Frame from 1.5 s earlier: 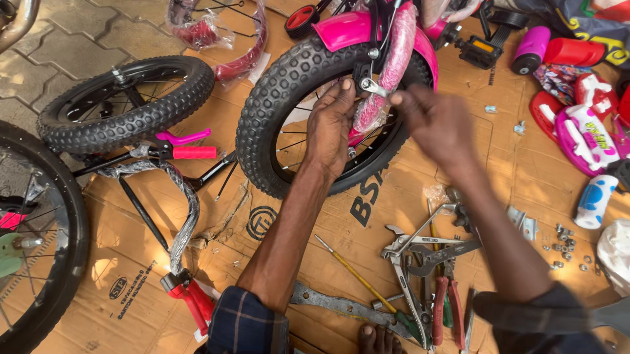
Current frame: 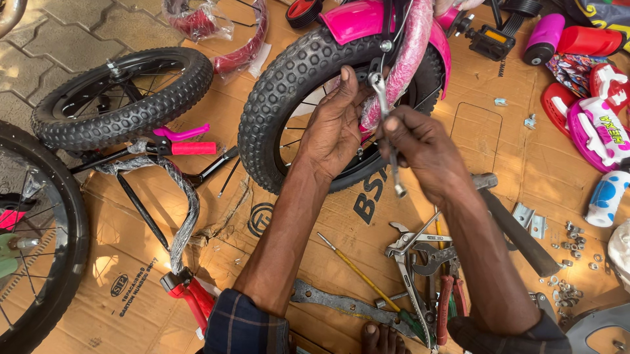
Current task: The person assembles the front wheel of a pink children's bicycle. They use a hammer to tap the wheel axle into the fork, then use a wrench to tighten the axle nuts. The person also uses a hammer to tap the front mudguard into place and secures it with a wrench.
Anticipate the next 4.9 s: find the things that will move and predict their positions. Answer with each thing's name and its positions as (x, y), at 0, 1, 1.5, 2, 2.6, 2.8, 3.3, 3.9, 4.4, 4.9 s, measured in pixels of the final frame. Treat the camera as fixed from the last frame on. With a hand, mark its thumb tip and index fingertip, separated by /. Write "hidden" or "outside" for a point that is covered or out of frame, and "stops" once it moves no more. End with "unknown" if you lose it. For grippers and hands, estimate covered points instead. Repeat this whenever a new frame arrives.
silver ring spanner: (388, 133) (385, 120) (436, 235) (378, 230) stops
Y-shaped socket wrench: (392, 299) (392, 299) (392, 299) (392, 299) (392, 299) (392, 299) (403, 306) (453, 336) (540, 220) (497, 185)
yellow screwdriver with green handle: (374, 288) (374, 288) (374, 288) (374, 288) (374, 288) (374, 288) (374, 288) (415, 308) (458, 246) (386, 198)
right hand: (385, 117)/(379, 135) (392, 136)/(388, 144) (435, 228)/(431, 230) (418, 299)/(420, 289) (416, 293)/(412, 273) (428, 282)/(430, 250) (418, 301)/(411, 284) (462, 327)/(463, 320) (516, 215)/(509, 195) (617, 182)/(629, 168)

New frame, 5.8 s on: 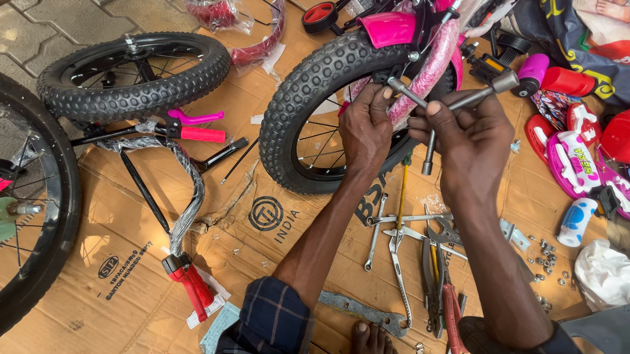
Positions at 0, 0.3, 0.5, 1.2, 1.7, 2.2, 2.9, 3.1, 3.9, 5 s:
Y-shaped socket wrench: (438, 111) (428, 114) (422, 116) (435, 112) (445, 118) (444, 113) (425, 110) (423, 119) (435, 113) (414, 122)
left hand: (385, 87)/(390, 95) (385, 89)/(394, 93) (368, 78)/(397, 74) (375, 80)/(397, 80) (376, 78)/(399, 78) (376, 79)/(400, 80) (376, 77)/(402, 79) (375, 78)/(402, 81) (375, 78)/(400, 81) (372, 78)/(390, 75)
right hand: (435, 104)/(440, 100) (421, 112)/(417, 99) (413, 117)/(412, 103) (442, 102)/(443, 83) (443, 111)/(445, 94) (442, 104)/(441, 90) (436, 128)/(417, 97) (427, 124)/(413, 99) (430, 116)/(424, 91) (405, 118)/(407, 88)

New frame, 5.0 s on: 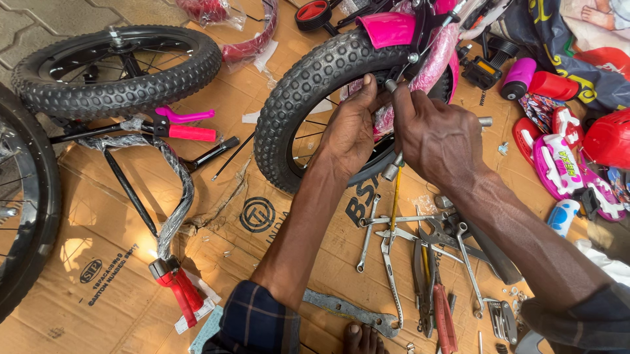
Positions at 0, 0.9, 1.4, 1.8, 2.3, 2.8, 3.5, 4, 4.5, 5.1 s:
pink children's bicycle: (379, 87) (379, 87) (379, 87) (379, 87) (379, 87) (392, 89) (420, 96) (429, 71) (437, 69) (436, 66)
silver ring spanner: (367, 233) (367, 233) (367, 233) (367, 233) (367, 233) (367, 233) (367, 233) (374, 269) (483, 139) (487, 106)
Y-shaped socket wrench: (413, 123) (407, 129) (405, 128) (408, 125) (427, 158) (406, 303) stops
left hand: (369, 77)/(387, 75) (372, 77)/(393, 90) (371, 81)/(391, 87) (372, 81)/(388, 89) (377, 87)/(392, 91) (349, 56)/(330, 38) (435, 138)/(376, 127) (468, 120)/(402, 25) (468, 104)/(429, 12) (462, 111)/(434, 8)
right hand: (402, 119)/(405, 88) (393, 111)/(407, 106) (395, 104)/(406, 113) (400, 102)/(404, 117) (406, 146)/(417, 143) (393, 252)/(377, 234) (381, 250)/(384, 241) (377, 275)/(367, 266) (487, 134)/(471, 135) (485, 104)/(475, 119)

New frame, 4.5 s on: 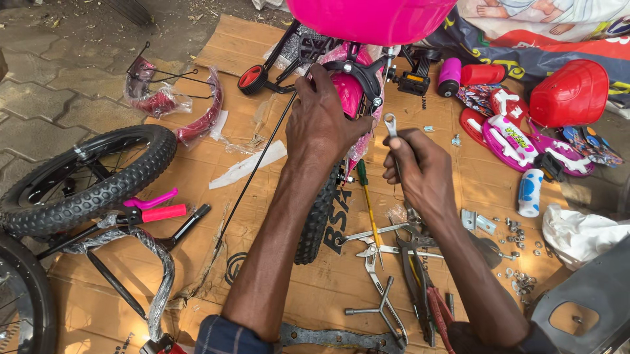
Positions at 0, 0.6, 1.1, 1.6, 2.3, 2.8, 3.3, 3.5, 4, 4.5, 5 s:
pink children's bicycle: (349, 98) (349, 97) (350, 92) (347, 88) (354, 90) (351, 89) (351, 86) (355, 86) stops
silver ring spanner: (396, 146) (387, 119) (387, 112) (406, 101) (377, 104) (384, 117) (405, 184) (385, 223) stops
left hand: (371, 122)/(312, 64) (372, 128)/(315, 60) (355, 111)/(317, 54) (347, 118)/(318, 57) (354, 117)/(322, 56) (357, 118)/(321, 56) (353, 115)/(320, 55) (364, 116)/(325, 57) (362, 117)/(323, 56) (362, 122)/(321, 54) (375, 120)/(326, 52)
right hand: (395, 141)/(387, 145) (382, 119)/(382, 132) (387, 115)/(387, 121) (401, 107)/(404, 105) (412, 100)/(397, 93) (388, 122)/(383, 118) (387, 144)/(389, 134) (371, 114)/(386, 92) (377, 103)/(378, 89) (410, 40)/(398, 42) outside

